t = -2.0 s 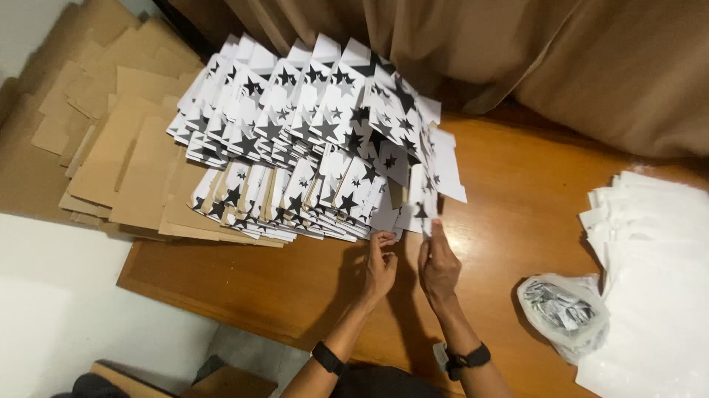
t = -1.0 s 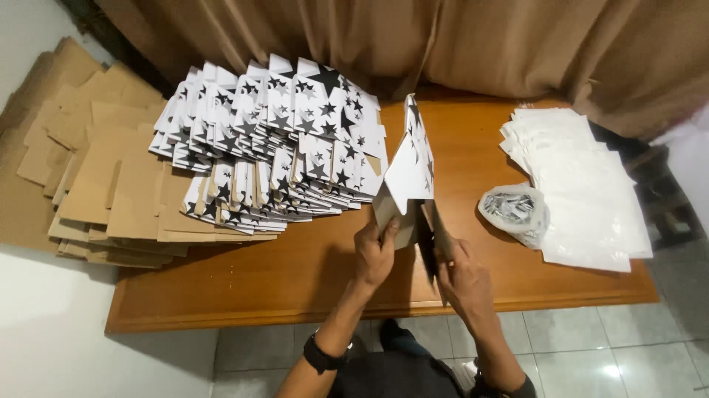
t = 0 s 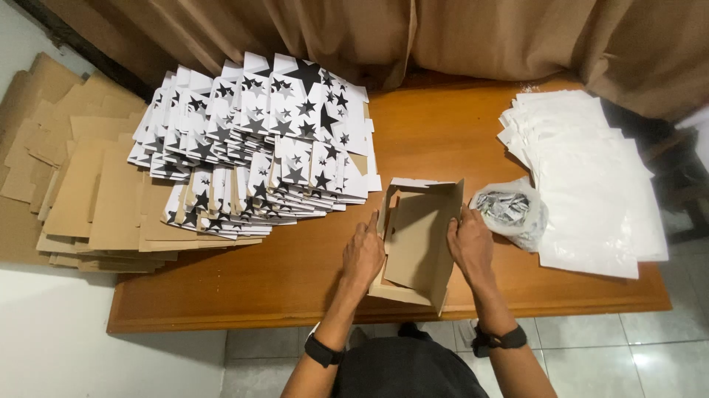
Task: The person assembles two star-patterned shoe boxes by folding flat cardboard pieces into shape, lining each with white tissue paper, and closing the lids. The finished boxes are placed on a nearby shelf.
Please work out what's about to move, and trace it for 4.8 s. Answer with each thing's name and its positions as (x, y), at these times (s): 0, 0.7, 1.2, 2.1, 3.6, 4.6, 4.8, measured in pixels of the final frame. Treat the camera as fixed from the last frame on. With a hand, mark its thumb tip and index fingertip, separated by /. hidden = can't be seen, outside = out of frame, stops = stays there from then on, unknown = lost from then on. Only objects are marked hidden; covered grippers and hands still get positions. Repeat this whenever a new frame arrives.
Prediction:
star-patterned shoe box: (418, 243) (414, 232) (416, 231) (409, 236) (415, 225) stops
left hand: (377, 237)/(372, 212) (396, 222)/(385, 200) (404, 256)/(405, 235) (408, 297)/(401, 227) (392, 252)/(395, 246) (400, 253)/(408, 246) (400, 253)/(406, 247)
right hand: (454, 219)/(459, 206) (439, 208)/(447, 178) (439, 197)/(431, 163) (413, 215)/(421, 186) (410, 224)/(431, 195) stops

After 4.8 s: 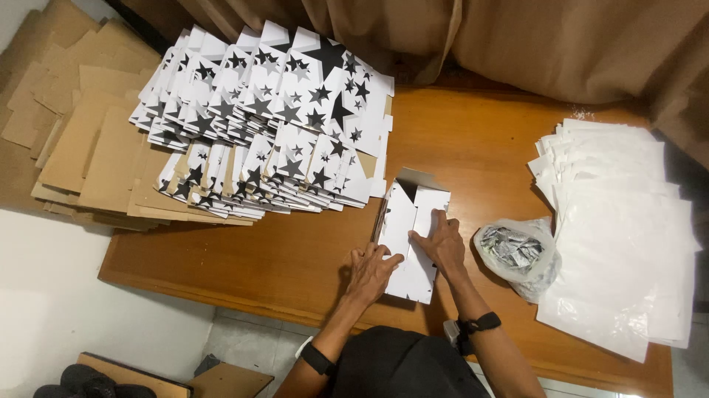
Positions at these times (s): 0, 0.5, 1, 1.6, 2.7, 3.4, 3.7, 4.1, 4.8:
left hand: (395, 266)/(402, 260) (393, 265)/(399, 259) (403, 269)/(405, 261) (403, 192)/(428, 172) (407, 216)/(402, 221) (401, 227)/(408, 207) (400, 241)/(383, 223) (403, 251)/(385, 206) (404, 274)/(445, 252)
right hand: (409, 234)/(436, 212) (411, 236)/(437, 213) (410, 236)/(436, 213) (411, 240)/(433, 214) (413, 241)/(433, 218) (410, 241)/(433, 216) (410, 239)/(435, 214) (427, 231)/(450, 210) (452, 260)/(482, 210)

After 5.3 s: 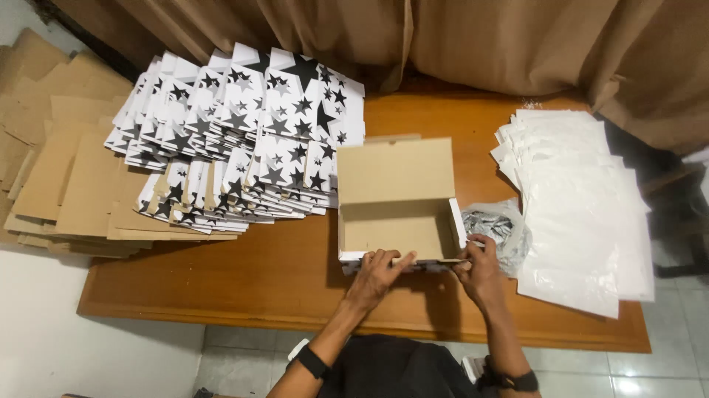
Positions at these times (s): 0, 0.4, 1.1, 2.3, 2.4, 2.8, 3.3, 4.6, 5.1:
star-patterned shoe box: (399, 219) (396, 226) (412, 223) (416, 189) stops
white tissue paper sheet: (571, 238) (571, 238) (571, 238) (636, 172) (642, 170) (599, 171) (706, 158) (449, 252) (417, 235)
left hand: (389, 271)/(412, 253) (383, 270)/(395, 263) (373, 256)/(360, 234) (530, 225)/(526, 211) (547, 223)/(540, 211) (544, 237)/(530, 225) (580, 197)/(633, 182) (357, 231)/(350, 219) (350, 226)/(346, 224)
right hand: (457, 266)/(465, 256) (449, 271)/(450, 259) (451, 261)/(468, 239) (582, 237)/(593, 233) (595, 232)/(605, 227) (593, 222)/(606, 216) (615, 215)/(614, 206) (520, 228)/(521, 222) (481, 220)/(494, 213)

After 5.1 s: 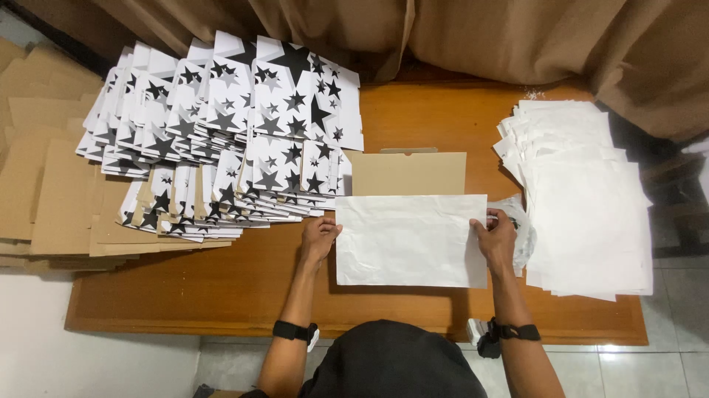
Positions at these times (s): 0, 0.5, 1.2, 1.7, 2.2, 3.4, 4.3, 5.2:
star-patterned shoe box: (408, 180) (408, 180) (408, 180) (408, 180) (408, 180) (408, 180) (408, 180) (392, 220)
white tissue paper sheet: (411, 241) (401, 230) (397, 237) (394, 245) (400, 243) (388, 234) stops
small silica gel packet: hidden hidden hidden hidden hidden (470, 215) (420, 227) (376, 240)
left hand: (341, 227)/(337, 225) (338, 220)/(329, 216) (373, 248)/(380, 225) (364, 252)/(376, 223) (372, 244)/(381, 224) (464, 226)/(462, 211) (413, 242)/(415, 220) (347, 197)/(327, 192)
right hand: (472, 222)/(485, 214) (459, 212)/(478, 200) (417, 248)/(409, 221) (423, 246)/(413, 223) (418, 247)/(415, 229) (480, 213)/(481, 205) (425, 232)/(424, 224) (432, 205)/(451, 189)

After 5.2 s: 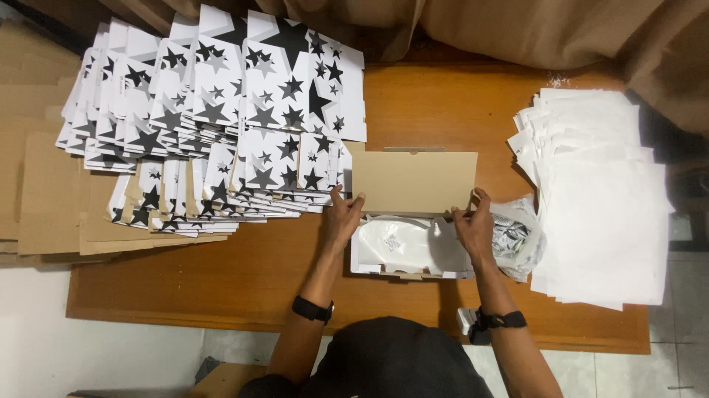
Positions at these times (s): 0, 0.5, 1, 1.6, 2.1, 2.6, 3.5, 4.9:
star-patterned shoe box: (412, 223) (411, 242) (413, 240) (409, 245) (403, 248) (404, 252) (406, 250) (404, 226)
left hand: (363, 196)/(340, 188) (331, 198)/(349, 210) (353, 231)/(346, 231) (391, 278)/(395, 254) (383, 276)/(391, 265) (385, 280)/(391, 266) (392, 279)/(396, 266) (441, 254)/(429, 259)
right hand: (455, 208)/(476, 190) (490, 211)/(471, 212) (472, 241)/(478, 232) (411, 274)/(414, 249) (416, 275)/(412, 257) (412, 293)/(405, 270) (413, 283)/(402, 272) (450, 223)/(450, 201)

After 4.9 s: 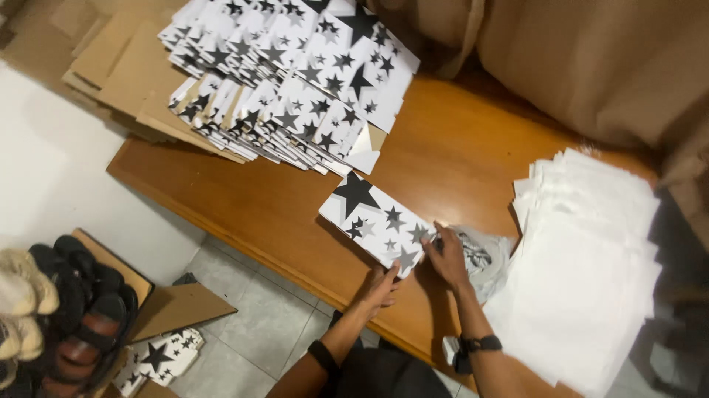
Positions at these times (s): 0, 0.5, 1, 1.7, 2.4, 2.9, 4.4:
star-patterned shoe box: (377, 223) (354, 251) (171, 379) outside outside hidden hidden
left hand: (399, 265)/(394, 269) (363, 295)/(341, 286) outside outside outside outside unknown
right hand: (423, 242)/(435, 224) (393, 291)/(398, 252) (244, 397)/(235, 352) outside outside outside unknown

